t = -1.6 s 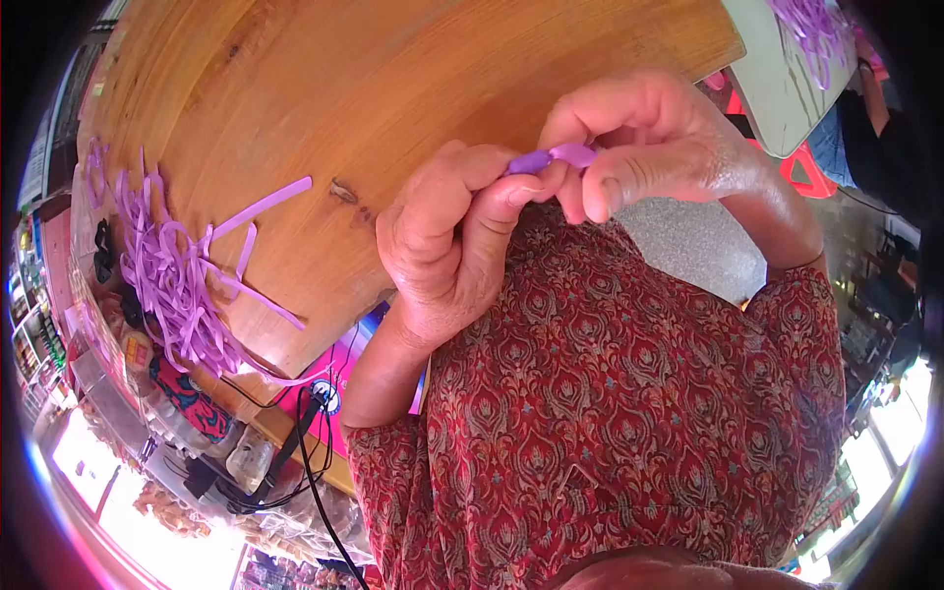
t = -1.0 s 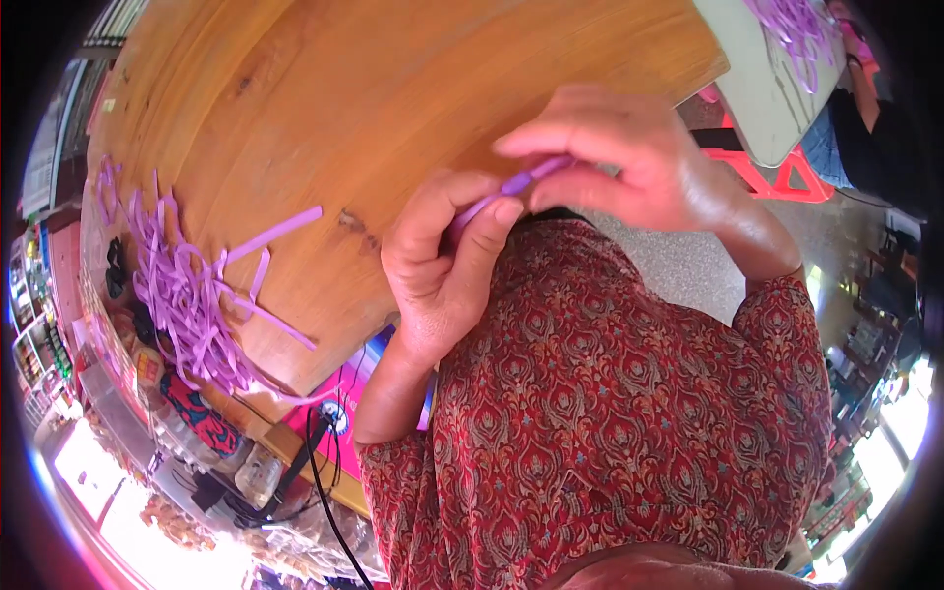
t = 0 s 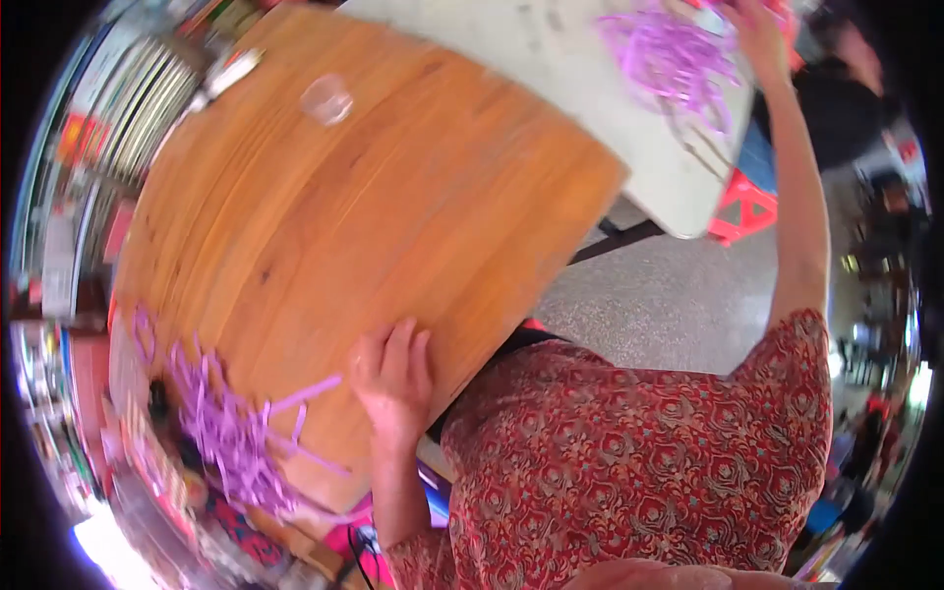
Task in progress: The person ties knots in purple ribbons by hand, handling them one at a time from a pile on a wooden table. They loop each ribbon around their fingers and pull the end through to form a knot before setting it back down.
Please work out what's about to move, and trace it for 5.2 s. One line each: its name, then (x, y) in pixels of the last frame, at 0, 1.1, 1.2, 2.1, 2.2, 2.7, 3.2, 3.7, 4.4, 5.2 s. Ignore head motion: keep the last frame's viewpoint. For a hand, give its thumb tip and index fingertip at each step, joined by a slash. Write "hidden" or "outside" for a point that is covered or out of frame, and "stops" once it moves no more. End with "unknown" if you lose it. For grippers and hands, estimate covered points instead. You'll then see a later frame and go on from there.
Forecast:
purple ribbon: hidden hidden (217, 440) (371, 298) (341, 300) (320, 332) (325, 326) (316, 319) (323, 347) (323, 338)
left hand: (417, 334)/(410, 325) (237, 421)/(229, 421) (219, 438)/(214, 440) (321, 339)/(306, 340) (286, 345)/(276, 348) (419, 299)/(402, 267) (419, 296)/(416, 291) (398, 292)/(394, 287) (407, 299)/(401, 286) (411, 294)/(409, 284)
right hand: outside (555, 219)/(535, 215) (546, 227)/(526, 223) (510, 240)/(487, 227) (520, 228)/(503, 214) (444, 273)/(415, 269) (458, 272)/(432, 261) (464, 290)/(448, 280) (432, 293)/(400, 286) (451, 292)/(410, 280)

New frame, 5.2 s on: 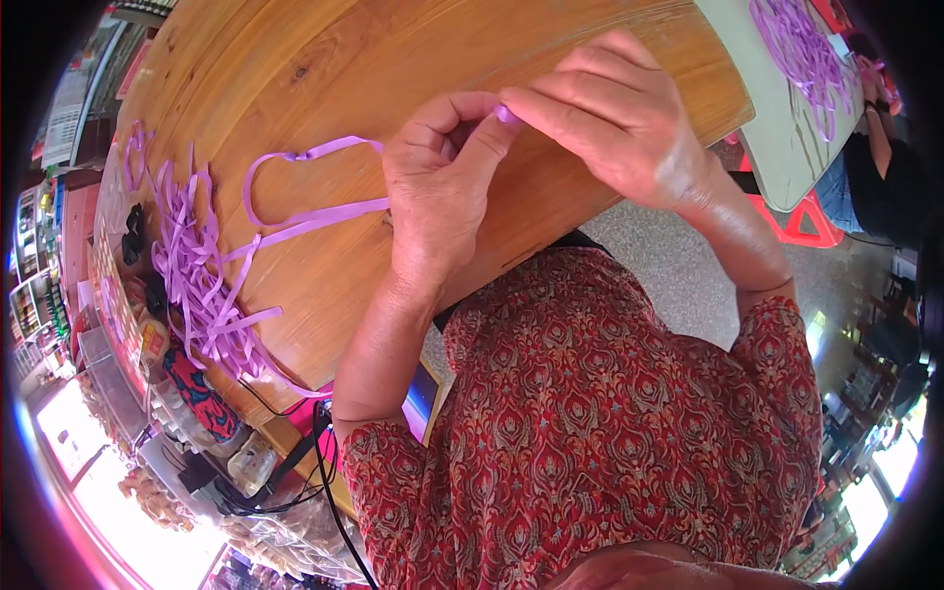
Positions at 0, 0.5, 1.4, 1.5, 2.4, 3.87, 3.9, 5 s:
left hand: (507, 114)/(506, 103) (502, 118)/(501, 110) (483, 103)/(478, 92) (484, 104)/(476, 91) (481, 118)/(492, 90) (470, 110)/(474, 88) (471, 112)/(473, 89) (482, 113)/(484, 89)
right hand: (559, 128)/(523, 89) (549, 111)/(522, 69) (514, 98)/(518, 83) (511, 101)/(519, 85) (518, 92)/(515, 91) (515, 86)/(513, 67) (514, 86)/(513, 67) (518, 100)/(522, 84)

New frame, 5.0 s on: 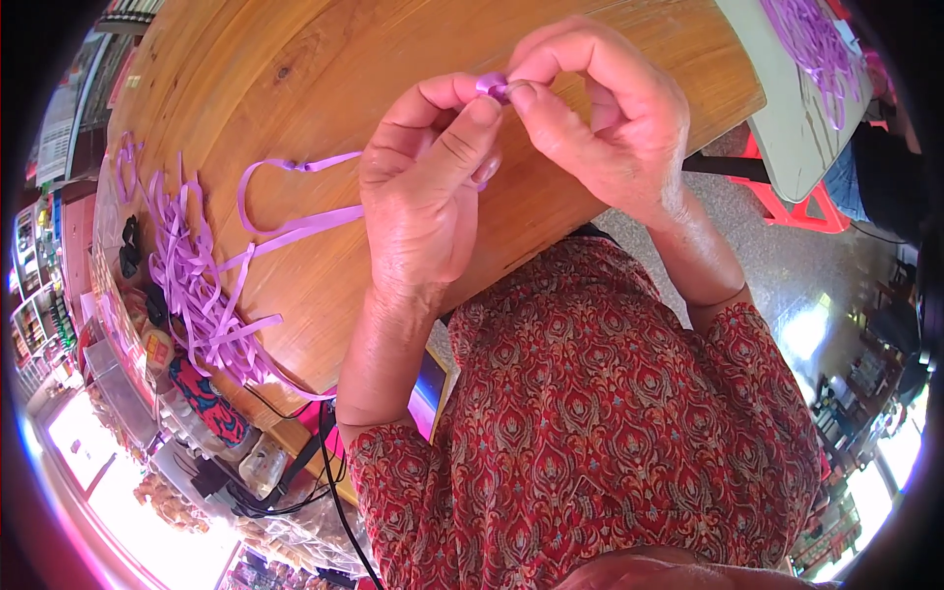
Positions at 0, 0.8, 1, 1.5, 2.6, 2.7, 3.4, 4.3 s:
purple ribbon: (348, 156) (356, 139) (356, 138) (364, 136) (379, 125) (380, 124) (324, 144) (502, 153)
left hand: (477, 110)/(478, 82) (491, 102)/(492, 91) (485, 98)/(489, 92) (503, 118)/(502, 104) (519, 133)/(518, 132) (518, 131)/(516, 130) (462, 113)/(460, 100) (212, 180)/(218, 174)
right hand: (517, 93)/(520, 76) (544, 77)/(539, 59) (549, 70)/(544, 54) (562, 110)/(554, 78) (585, 144)/(582, 110) (585, 143)/(583, 109) (512, 159)/(491, 94) (679, 153)/(665, 142)

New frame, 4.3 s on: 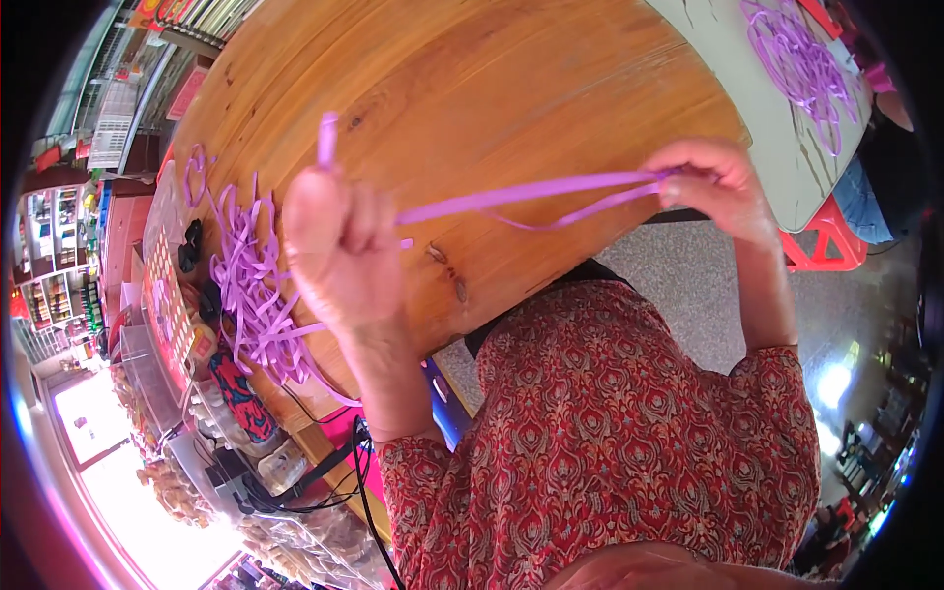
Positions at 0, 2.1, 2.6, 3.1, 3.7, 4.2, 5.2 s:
purple ribbon: (516, 193) (609, 152) (606, 167) (599, 183) (569, 228) stops
left hand: (319, 188)/(325, 185) (579, 162)/(576, 161) (583, 169)/(582, 167) (579, 168)/(578, 157) (579, 158)/(579, 145) (579, 160)/(578, 146) (576, 160)/(579, 155)
right hand: (661, 193)/(649, 185) (645, 148)/(632, 119) (631, 176)/(622, 150) (626, 205)/(620, 193) (626, 159)/(599, 132) (597, 160)/(581, 130) (600, 170)/(584, 147)

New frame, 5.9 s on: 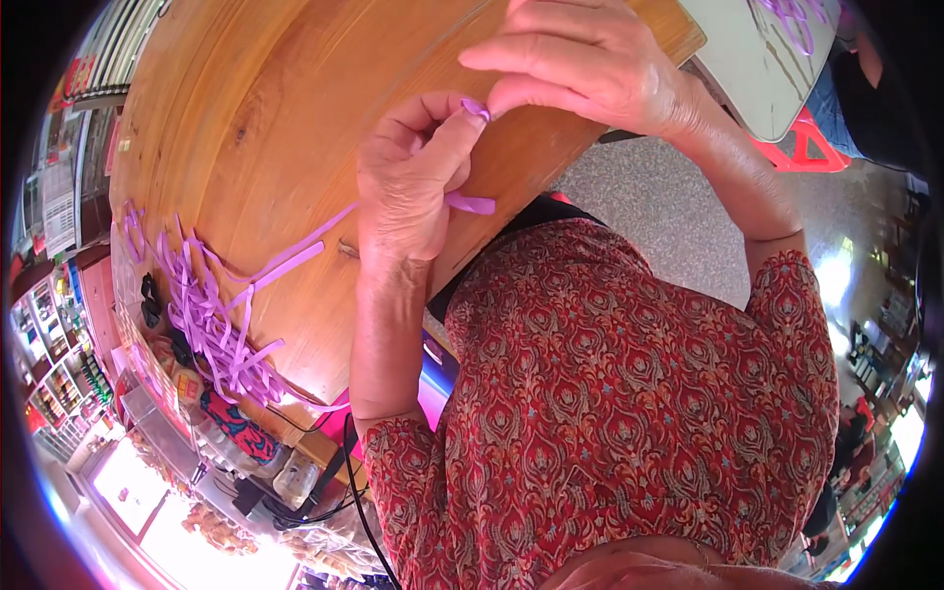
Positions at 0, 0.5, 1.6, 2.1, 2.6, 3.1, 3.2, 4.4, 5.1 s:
purple ribbon: (469, 204) (467, 200) (464, 199) (476, 202) (464, 200) (447, 143) (445, 144) (423, 190) (390, 146)
left hand: (476, 115)/(478, 112) (461, 107)/(459, 99) (454, 121)/(450, 96) (483, 124)/(476, 97) (466, 119)/(467, 102) (482, 119)/(485, 102) (486, 120)/(487, 108) (388, 213)/(372, 187) (321, 241)/(301, 239)
right hand: (505, 75)/(481, 56) (483, 100)/(483, 92) (490, 111)/(477, 94) (507, 86)/(504, 77) (514, 79)/(507, 65) (540, 131)/(510, 101) (548, 124)/(516, 95) (486, 74)/(433, 39) outside

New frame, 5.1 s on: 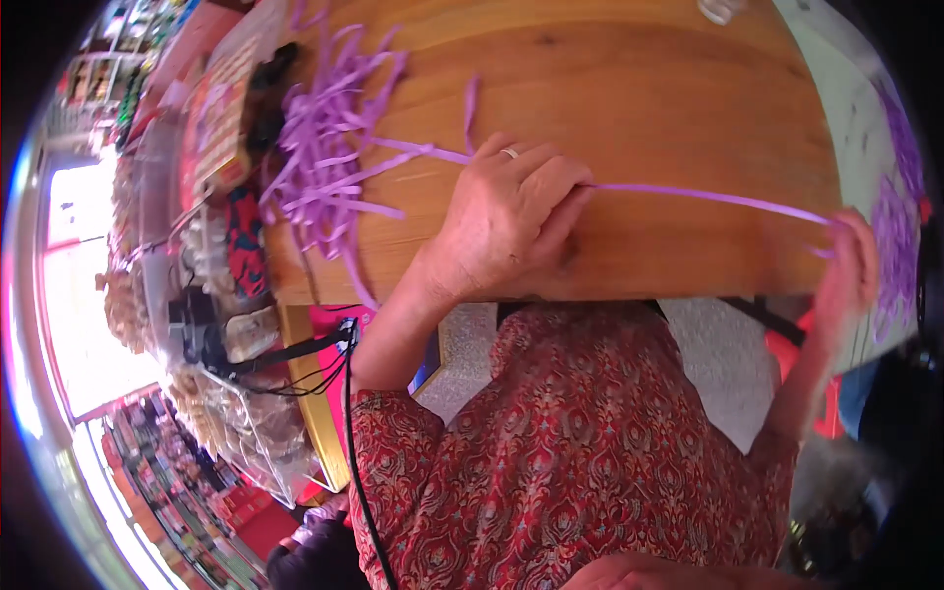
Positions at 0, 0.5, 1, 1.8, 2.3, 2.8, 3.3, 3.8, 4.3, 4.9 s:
purple ribbon: (664, 190) (587, 163) (627, 125) (639, 183) (632, 179) (633, 173) (626, 175) (643, 176) (636, 176) (627, 178)
left hand: (581, 199)/(578, 184) (438, 192)/(428, 178) (397, 164)/(393, 159) (491, 104)/(530, 113) (592, 157)/(604, 152) (615, 177)/(617, 176) (614, 178)/(615, 173) (623, 181)/(624, 179) (609, 173)/(618, 175) (660, 270)/(651, 242)

